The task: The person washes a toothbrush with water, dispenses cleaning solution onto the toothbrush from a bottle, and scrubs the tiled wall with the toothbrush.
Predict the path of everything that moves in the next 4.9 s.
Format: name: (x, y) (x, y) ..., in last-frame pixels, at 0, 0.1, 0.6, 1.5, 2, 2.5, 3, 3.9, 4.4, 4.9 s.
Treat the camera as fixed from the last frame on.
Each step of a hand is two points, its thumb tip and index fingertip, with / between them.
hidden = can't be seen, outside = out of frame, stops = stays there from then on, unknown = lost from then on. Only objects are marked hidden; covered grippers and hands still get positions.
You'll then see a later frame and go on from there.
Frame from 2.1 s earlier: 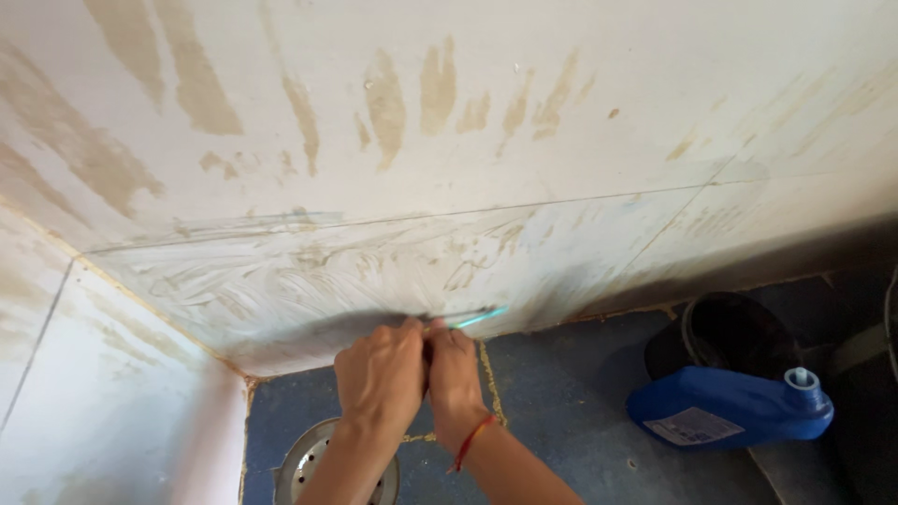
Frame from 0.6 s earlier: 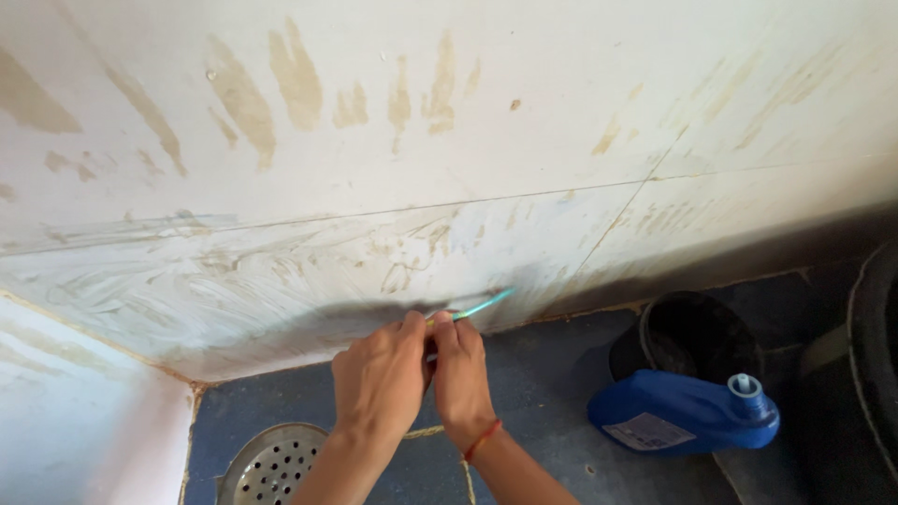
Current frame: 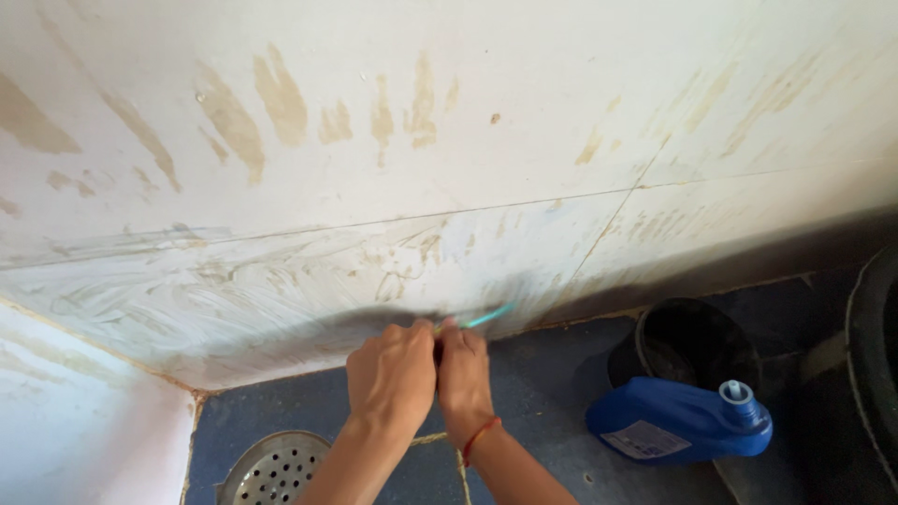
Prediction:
teal and yellow toothbrush: (457, 327) (452, 333) (470, 317) (501, 311) (520, 311) (524, 312) (514, 304) (549, 299) (536, 286) (503, 312)
left hand: (424, 346)/(418, 353) (421, 351)/(416, 356) (437, 331)/(433, 332) (468, 344)/(466, 341) (482, 337)/(481, 331) (487, 337)/(485, 333) (475, 341)/(475, 334) (487, 313)/(482, 303) (421, 262)/(415, 260) (428, 297)/(431, 301)
right hand: (451, 320)/(430, 346) (446, 323)/(427, 346) (464, 307)/(449, 332) (501, 310)/(482, 334) (519, 310)/(498, 331) (528, 310)/(506, 330) (514, 299)/(500, 330) (537, 287)/(521, 294) (527, 277)/(512, 315) (508, 289)/(489, 341)

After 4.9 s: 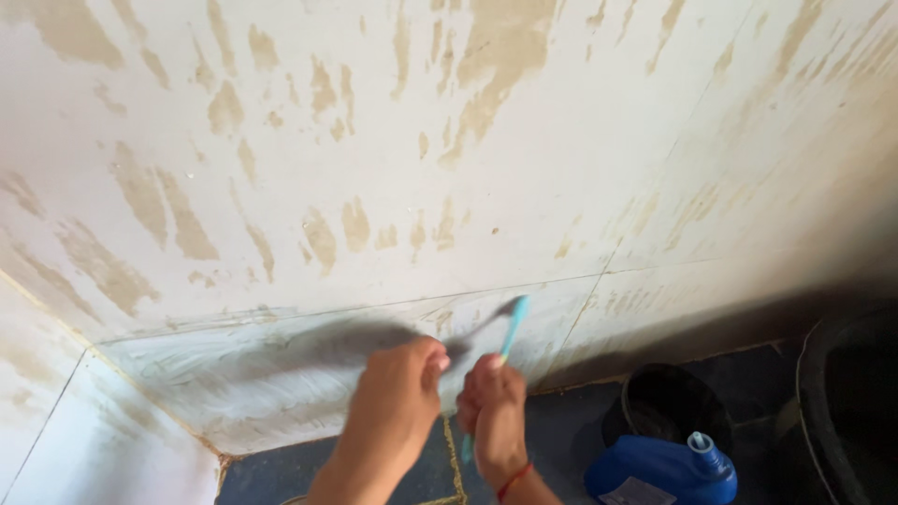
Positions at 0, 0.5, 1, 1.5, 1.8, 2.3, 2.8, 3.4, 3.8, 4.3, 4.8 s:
teal and yellow toothbrush: (497, 368) (475, 376) (465, 379) (498, 359) (500, 340) (477, 355) (493, 343) (469, 369) (447, 374) (468, 370) (397, 376)
left hand: (440, 357)/(442, 359) (474, 359)/(474, 370) (421, 362)/(424, 362) (387, 357)/(395, 354) (379, 354)/(388, 349) (372, 348)/(377, 356) (357, 335)/(350, 363) (368, 343)/(360, 387) (370, 345)/(369, 378) (360, 354)/(358, 385) (318, 361)/(322, 390)
right hand: (500, 349)/(487, 391) (481, 382)/(460, 410) (473, 383)/(454, 403) (498, 364)/(484, 383) (506, 349)/(500, 357) (510, 348)/(501, 354) (522, 339)/(512, 342) (488, 354)/(486, 362) (464, 360)/(467, 366) (483, 360)/(487, 365) (414, 370)/(420, 371)

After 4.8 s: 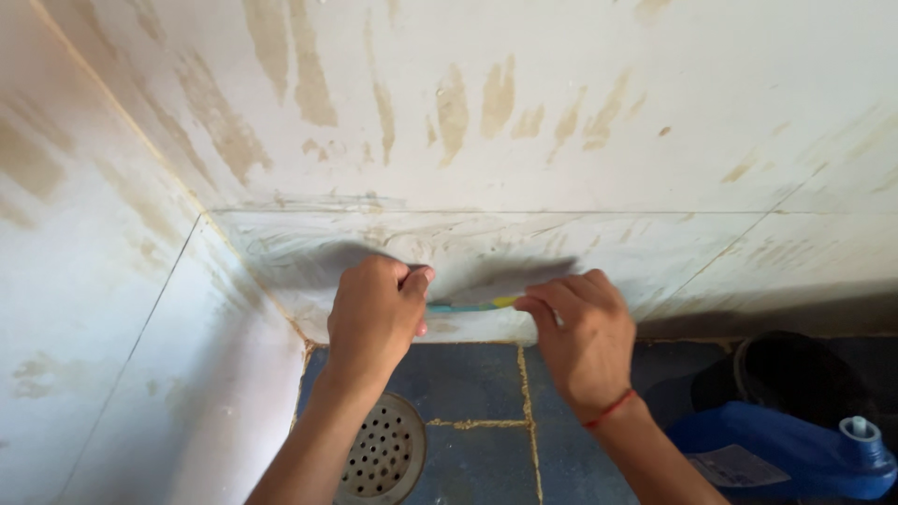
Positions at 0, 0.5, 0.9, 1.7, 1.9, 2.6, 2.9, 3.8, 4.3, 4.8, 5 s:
teal and yellow toothbrush: (504, 302) (481, 324) (492, 314) (548, 309) (556, 322) (406, 348) (393, 347) (357, 334) (354, 334) (366, 337) (384, 326)
left hand: (429, 272)/(428, 302) (416, 273)/(415, 306) (417, 276)/(415, 313) (453, 304)/(443, 341) (469, 335)/(471, 354) (416, 336)/(426, 338) (404, 330)/(413, 334) (396, 309)/(415, 308) (382, 319)/(411, 314) (395, 330)/(419, 331) (413, 323)/(434, 328)
right hand: (524, 299)/(530, 301) (497, 312)/(507, 317) (507, 306)/(517, 312) (565, 295)/(569, 305) (574, 314)/(580, 316) (548, 385)/(539, 351) (539, 369)/(528, 345) (407, 343)/(409, 334) (400, 340)/(401, 336) (410, 351)/(416, 340) (424, 343)/(433, 329)

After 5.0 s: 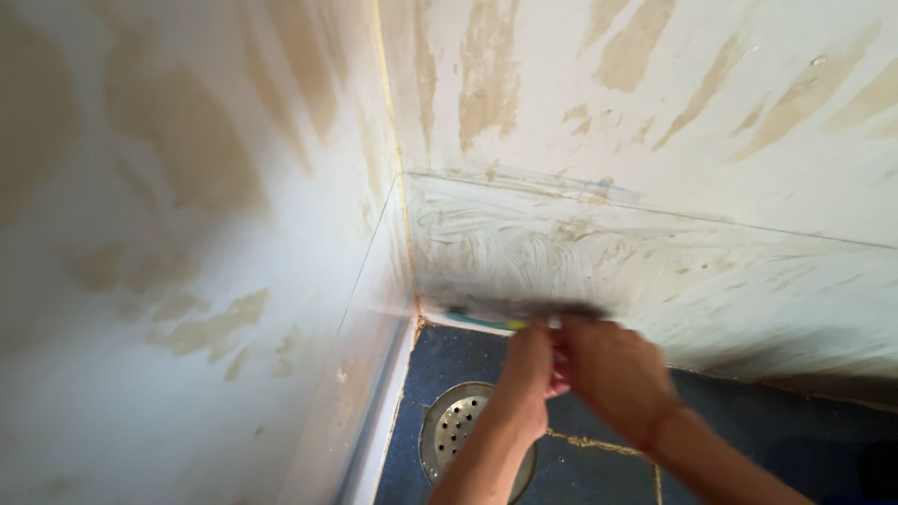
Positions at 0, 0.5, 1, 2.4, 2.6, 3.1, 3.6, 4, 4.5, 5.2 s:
teal and yellow toothbrush: (516, 324) (543, 327) (620, 357) (591, 338) (589, 343) (659, 361) (690, 366) (708, 380) (717, 379) (668, 400)
left hand: (548, 330)/(571, 342) (603, 346)/(617, 373) (609, 448)/(606, 441) (571, 415)/(577, 408) (570, 416)/(576, 410) (573, 415)/(578, 411) (573, 416)/(578, 418) (573, 438)/(577, 436) (531, 424)/(525, 419) (694, 410)/(697, 425)
right hand: (562, 356)/(572, 343) (605, 363)/(612, 344) (666, 367)/(657, 363) (627, 351)/(631, 350) (628, 352)/(634, 352) (696, 365)/(693, 365) (735, 371)/(731, 378) (749, 383)/(743, 387) (761, 380)/(751, 382) (683, 446)/(666, 441)

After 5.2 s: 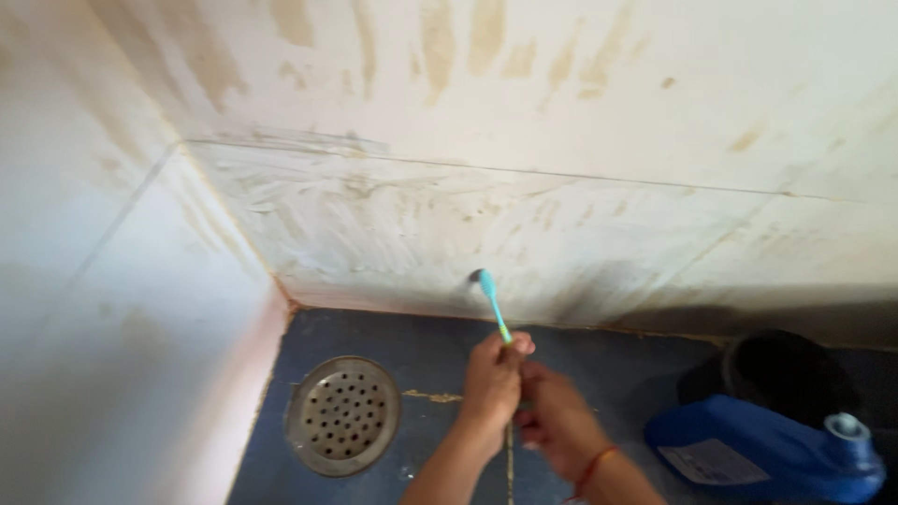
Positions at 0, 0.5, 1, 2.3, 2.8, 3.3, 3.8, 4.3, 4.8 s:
teal and yellow toothbrush: (507, 338) (444, 302) (433, 306) (496, 328) (487, 333) (474, 330) (509, 330) (565, 325) (607, 324)
left hand: (522, 342)/(529, 355) (441, 313)/(433, 317) (424, 315)/(420, 316) (492, 335)/(477, 342) (492, 335)/(468, 352) (480, 332)/(451, 357) (523, 332)/(484, 346) (574, 328)/(538, 339) (608, 327)/(579, 330)
right hand: (525, 377)/(512, 376) (527, 360)/(510, 366) (538, 350)/(520, 353) (551, 354)/(537, 354) (574, 354)/(559, 352) (579, 355)/(563, 353) (591, 355)/(575, 353) (601, 361)/(589, 352) (610, 358)/(598, 349)

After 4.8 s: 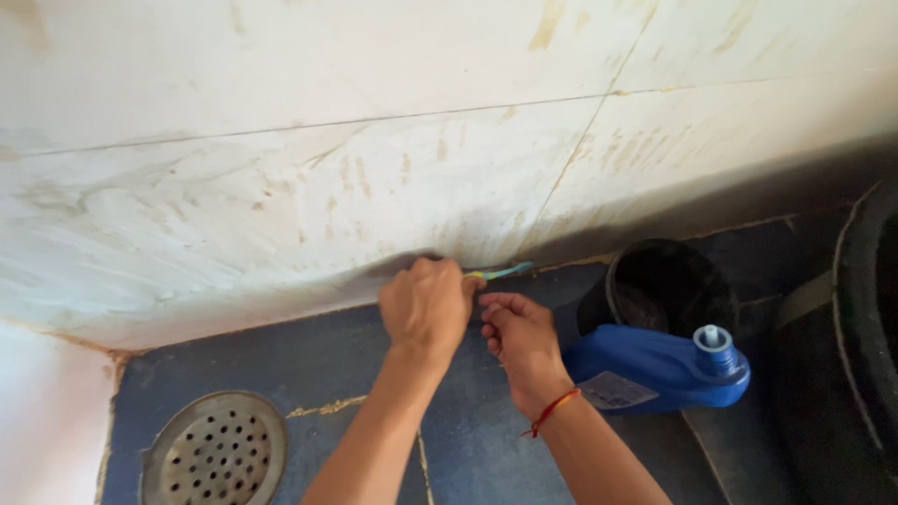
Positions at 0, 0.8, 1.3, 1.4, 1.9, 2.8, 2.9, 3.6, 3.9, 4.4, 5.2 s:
teal and yellow toothbrush: (476, 276) (393, 299) (433, 254) (438, 262) (468, 274) (450, 276) (451, 280) (448, 263) (453, 241) (457, 249) (457, 210)
left hand: (477, 281)/(449, 291) (402, 304)/(362, 323) (396, 290)/(403, 274) (396, 292)/(398, 283) (416, 270)/(432, 258) (366, 236)/(392, 239) (367, 234)/(388, 239) (373, 238)/(394, 241) (380, 241)/(396, 240) (377, 224)/(408, 219) (380, 190)/(415, 182)
right hand: (490, 310)/(479, 303) (478, 309)/(465, 302) (417, 273)/(388, 271) (417, 271)/(386, 264) (448, 277)/(436, 266) (429, 274)/(424, 273) (429, 275)/(427, 273) (417, 253)/(403, 247) (419, 238)/(390, 236) (428, 235)/(418, 240) (403, 205)/(393, 204)

